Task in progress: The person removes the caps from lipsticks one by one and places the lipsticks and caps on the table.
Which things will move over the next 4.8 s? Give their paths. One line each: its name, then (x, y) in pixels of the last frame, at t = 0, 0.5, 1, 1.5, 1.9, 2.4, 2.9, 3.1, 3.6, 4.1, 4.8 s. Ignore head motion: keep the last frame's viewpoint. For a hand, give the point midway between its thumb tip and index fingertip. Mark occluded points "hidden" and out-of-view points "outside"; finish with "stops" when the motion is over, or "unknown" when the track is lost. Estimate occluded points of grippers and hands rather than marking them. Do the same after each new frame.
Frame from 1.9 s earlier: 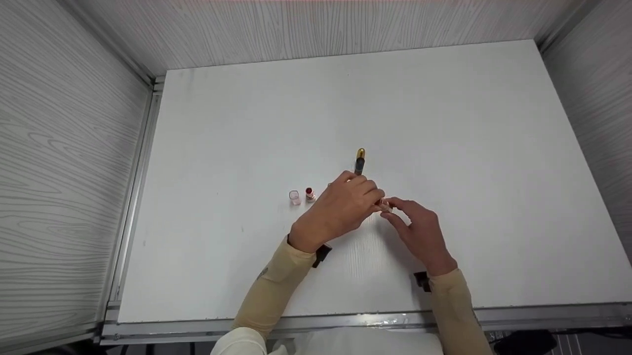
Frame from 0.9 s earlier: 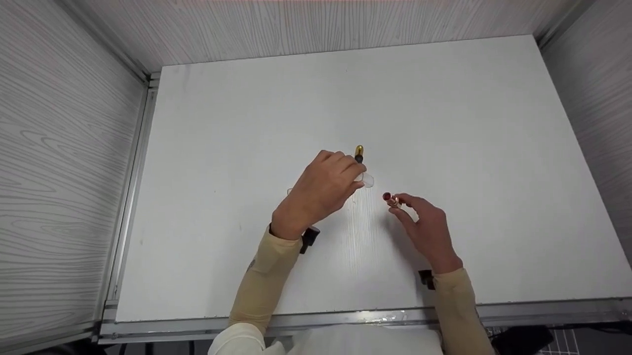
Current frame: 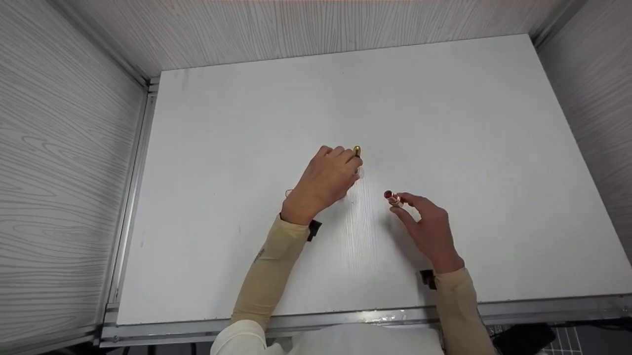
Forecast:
left hand: (353, 165) (354, 167) (355, 174) (354, 175) (355, 175) (353, 176) (354, 176) (354, 173) (360, 174) (374, 187) (374, 196)

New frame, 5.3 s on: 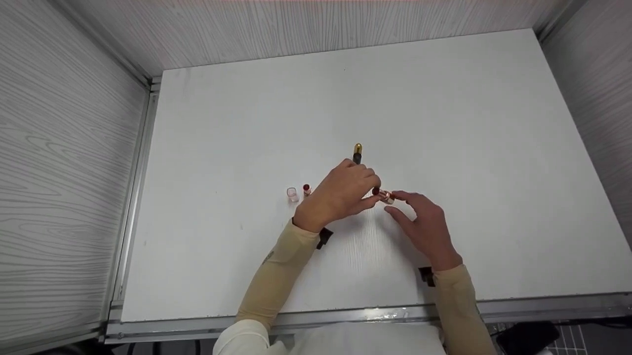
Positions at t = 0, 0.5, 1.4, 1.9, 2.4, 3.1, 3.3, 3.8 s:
pink lipstick with rose-gold base: (383, 195) (378, 185) (372, 182) stops
left hand: (372, 189) (370, 181) (365, 174) (364, 173) (367, 172) (359, 153) stops
right hand: (386, 198) (393, 192) (398, 193) stops

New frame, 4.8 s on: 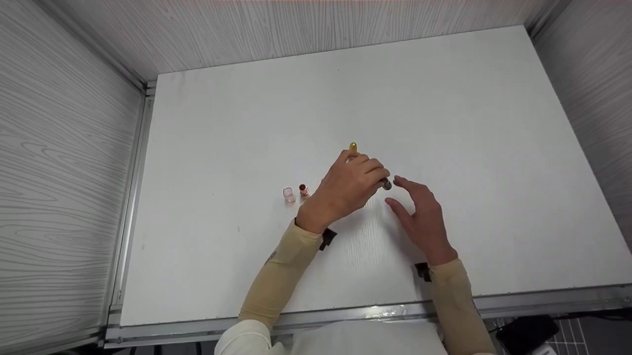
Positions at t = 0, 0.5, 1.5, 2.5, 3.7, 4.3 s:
black lipstick cap: hidden hidden (382, 195) (368, 174) (372, 170) (380, 177)
lipstick with black base: (386, 184) (390, 193) (392, 199) (398, 199) (408, 195) (412, 195)
left hand: (381, 174) (388, 183) (378, 193) (363, 171) (366, 166) (376, 170)
right hand: (388, 185) (384, 188) (383, 196) (392, 199) (401, 193) (405, 193)

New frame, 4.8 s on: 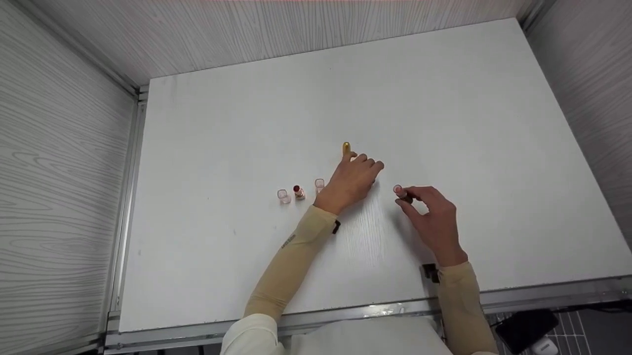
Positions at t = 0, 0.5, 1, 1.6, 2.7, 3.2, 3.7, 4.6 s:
lipstick with black base: (403, 193) (402, 193) (401, 192) (393, 194) (390, 199) (390, 197) (383, 181) (386, 175)
left hand: (371, 167) (369, 169) (368, 168) (373, 172) (381, 192) (380, 189) (372, 173) (376, 165)
right hand: (397, 191) (395, 191) (393, 191) (387, 192) (382, 196) (383, 194) (390, 190) (399, 191)

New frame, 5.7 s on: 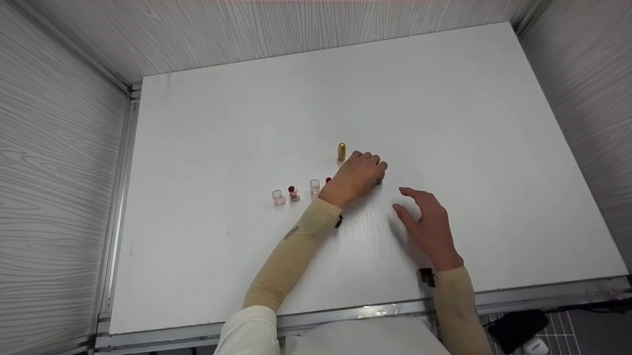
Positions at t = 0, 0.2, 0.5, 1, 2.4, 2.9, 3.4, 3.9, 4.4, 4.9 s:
gold lipstick cap: (342, 148) (342, 148) hidden hidden hidden hidden hidden (378, 181) hidden hidden
lipstick with gold base: (341, 157) (341, 157) hidden hidden hidden hidden (391, 198) (394, 197) (398, 198) (408, 200)
left hand: (373, 169) (375, 168) (365, 151) (344, 146) (364, 166) (382, 189) (381, 193) (371, 178) (370, 171) (382, 160)
right hand: (393, 193) (393, 193) (394, 193) (391, 193) (383, 189) (380, 191) (382, 192) (387, 195) (391, 196) (401, 197)

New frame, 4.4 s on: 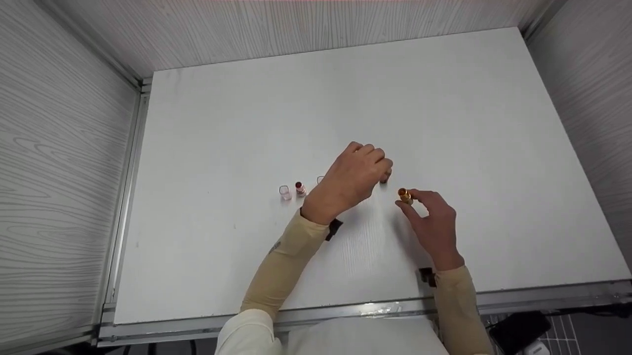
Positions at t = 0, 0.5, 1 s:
lipstick with gold base: (405, 195) (416, 198) (421, 198)
left hand: (379, 167) (391, 157) (400, 162)
right hand: (398, 194) (408, 195) (414, 195)

